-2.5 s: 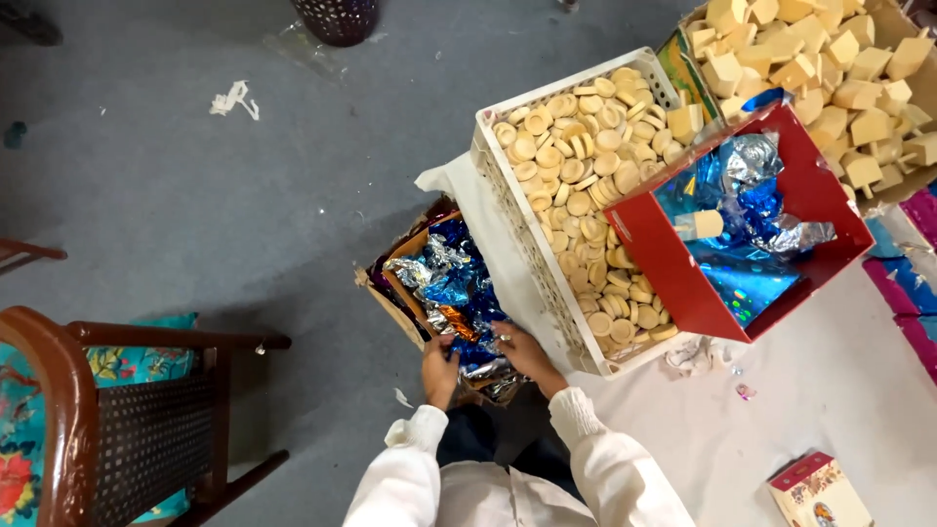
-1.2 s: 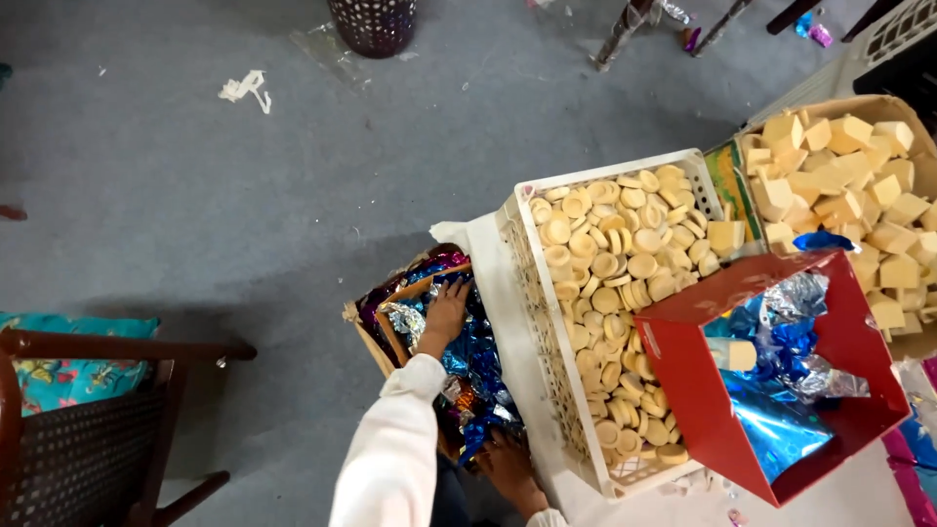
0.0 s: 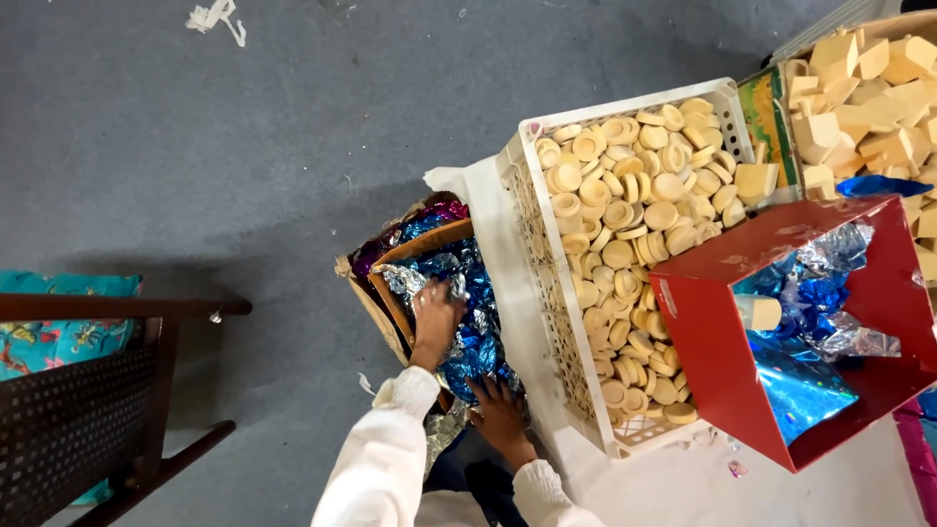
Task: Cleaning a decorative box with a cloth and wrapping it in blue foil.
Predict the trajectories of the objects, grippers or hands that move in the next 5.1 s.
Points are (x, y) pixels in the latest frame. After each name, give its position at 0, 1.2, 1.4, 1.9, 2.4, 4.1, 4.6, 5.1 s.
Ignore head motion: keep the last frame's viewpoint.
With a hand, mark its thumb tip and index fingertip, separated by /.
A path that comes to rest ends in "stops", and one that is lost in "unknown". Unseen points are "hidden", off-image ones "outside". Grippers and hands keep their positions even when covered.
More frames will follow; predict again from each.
dark blue foil sheet: hidden (461, 390) (463, 384) (472, 388) (469, 383) hidden hidden (552, 509)
left hand: (462, 308)/(458, 301) (457, 431)/(438, 417) (439, 413)/(426, 409) (453, 375)/(418, 358) (451, 417)/(421, 402) (495, 326)/(502, 307) (511, 301)/(507, 293) (465, 284)/(461, 279)
right hand: (470, 414)/(468, 377) (473, 384)/(500, 356) (502, 381)/(506, 367) (513, 403)/(518, 387) (468, 418)/(492, 379) unknown

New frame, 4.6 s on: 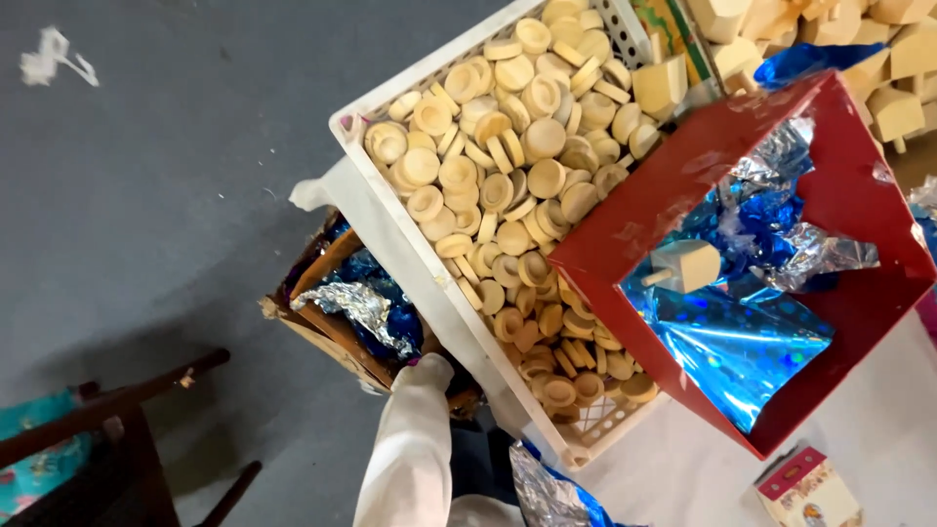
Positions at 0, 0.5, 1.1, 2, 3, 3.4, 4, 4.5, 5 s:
dark blue foil sheet: hidden (557, 498) outside outside outside outside outside outside outside
crumpled blue foil scrap: hidden (314, 325) (233, 485) (374, 472) stops
left hand: (447, 298)/(441, 289) (379, 309)/(374, 304) outside outside outside outside outside outside outside

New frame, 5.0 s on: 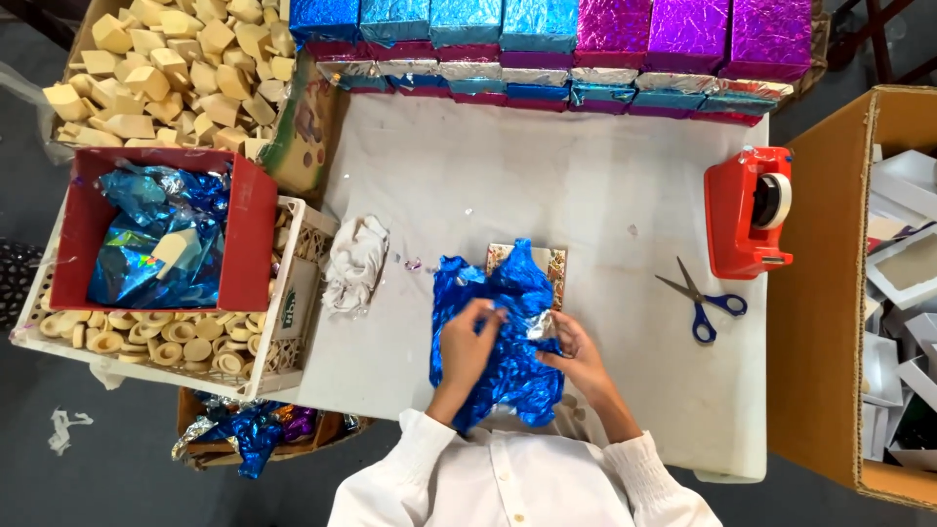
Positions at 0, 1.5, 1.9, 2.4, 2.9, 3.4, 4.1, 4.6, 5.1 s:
dark blue foil sheet: (495, 337) (512, 353) (516, 327) (484, 370) (475, 393) (341, 485) (336, 475) (340, 469) (371, 408)
left hand: (500, 311)/(495, 310) (413, 297)/(409, 295) (461, 309)/(429, 281) (486, 355)/(483, 333) (440, 437)/(425, 422) (378, 476)/(385, 462) (339, 487)/(331, 486) (355, 464)/(359, 455) (279, 466)/(266, 459)
right hand: (538, 357)/(547, 313) (606, 303)/(569, 309) (591, 304)/(557, 299) (512, 373)/(506, 326) (499, 371)/(486, 360) outside/(307, 503) (350, 476)/(348, 459) (330, 484)/(318, 482) (389, 422)/(392, 421)

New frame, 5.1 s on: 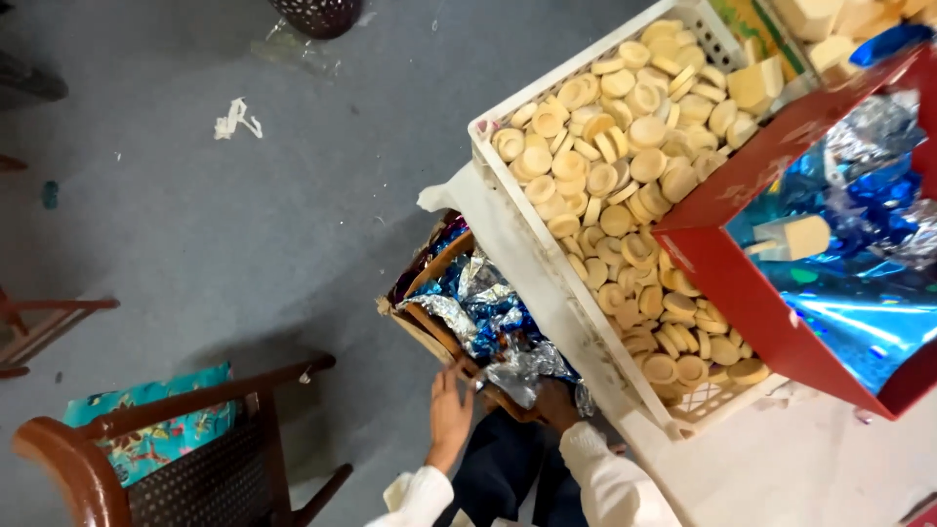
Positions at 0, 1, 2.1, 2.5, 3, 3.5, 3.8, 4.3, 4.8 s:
light blue and silver foil sheet: hidden hidden (503, 320) (484, 299) (505, 365) (615, 423) (754, 480) outside outside
left hand: (472, 380)/(459, 359) (463, 320)/(462, 319) (510, 385)/(496, 362) (509, 376)/(501, 347) (465, 332)/(460, 312) (584, 431)/(582, 399) (746, 465)/(755, 457) outside outside
right hand: (534, 402)/(534, 402) (527, 390)/(527, 380) (490, 284)/(493, 267) (472, 343)/(478, 318) (521, 442)/(533, 421) (683, 470)/(665, 440) outside/(842, 502) outside outside

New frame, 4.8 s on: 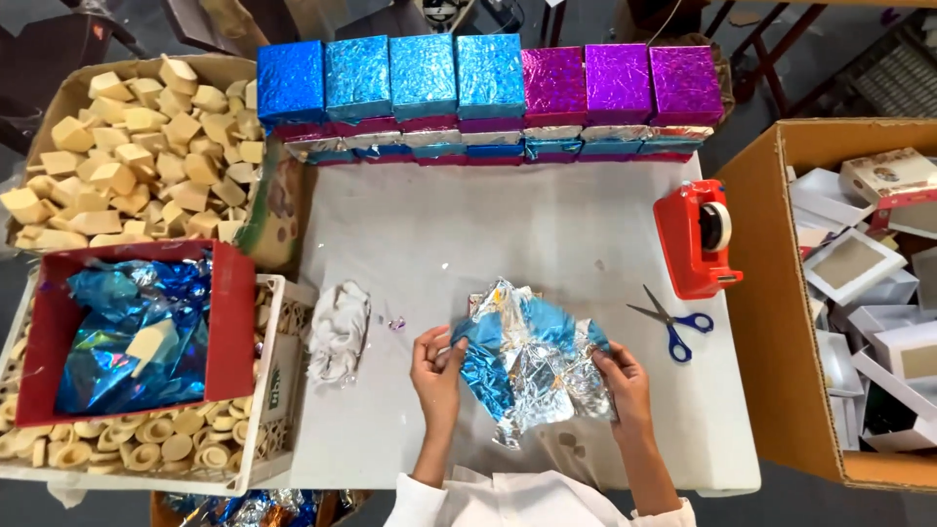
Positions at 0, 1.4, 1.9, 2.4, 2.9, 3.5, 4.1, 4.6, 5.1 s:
light blue and silver foil sheet: (530, 359) (505, 335) (521, 333) (503, 341) (469, 332) (479, 332) (490, 310) (497, 311) (497, 316)
left hand: (463, 343)/(447, 329) (453, 298)/(441, 282) (500, 316)/(483, 292) (453, 299)/(459, 288) (464, 292)/(459, 288) (472, 275)/(463, 272) (499, 372)/(500, 355) (477, 379)/(483, 367) (506, 378)/(497, 367)
right hand: (596, 355)/(593, 341) (538, 312)/(535, 308) (551, 307)/(542, 305) (555, 327)/(543, 302) (539, 327)/(530, 307) (523, 328)/(519, 309) (558, 320)/(556, 307) (570, 320)/(570, 318) (566, 329)/(567, 325)

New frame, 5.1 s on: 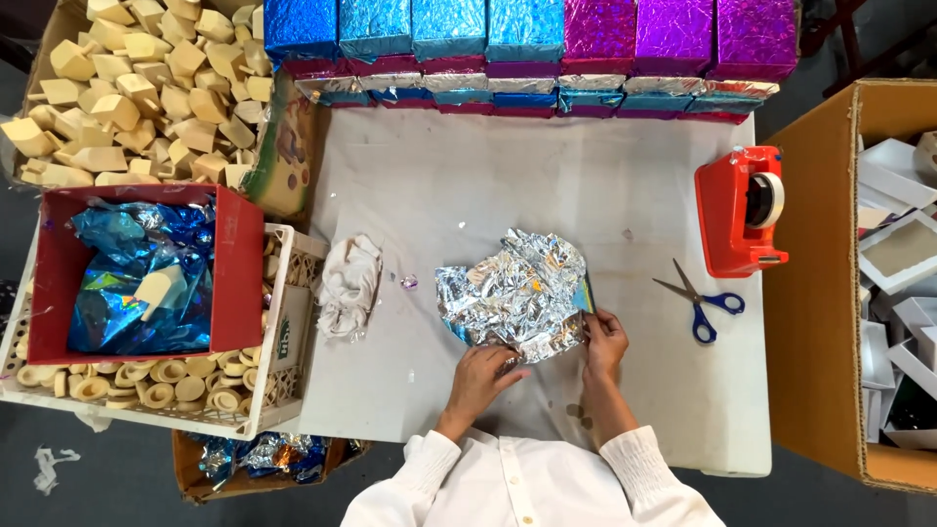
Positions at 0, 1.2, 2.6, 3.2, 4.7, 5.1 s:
light blue and silver foil sheet: (515, 297) (494, 292) (498, 289) (477, 274) (490, 285) (491, 285)
left hand: (519, 370)/(511, 358) (529, 321)/(512, 283) (420, 234)/(423, 243) (513, 277)/(507, 246) (502, 294)/(453, 262) (585, 428)/(604, 375)
right hand: (590, 313)/(591, 308) (584, 301)/(597, 285) (582, 260)/(584, 251) (555, 266)/(555, 256) (512, 305)/(526, 259) (513, 307)/(527, 263)

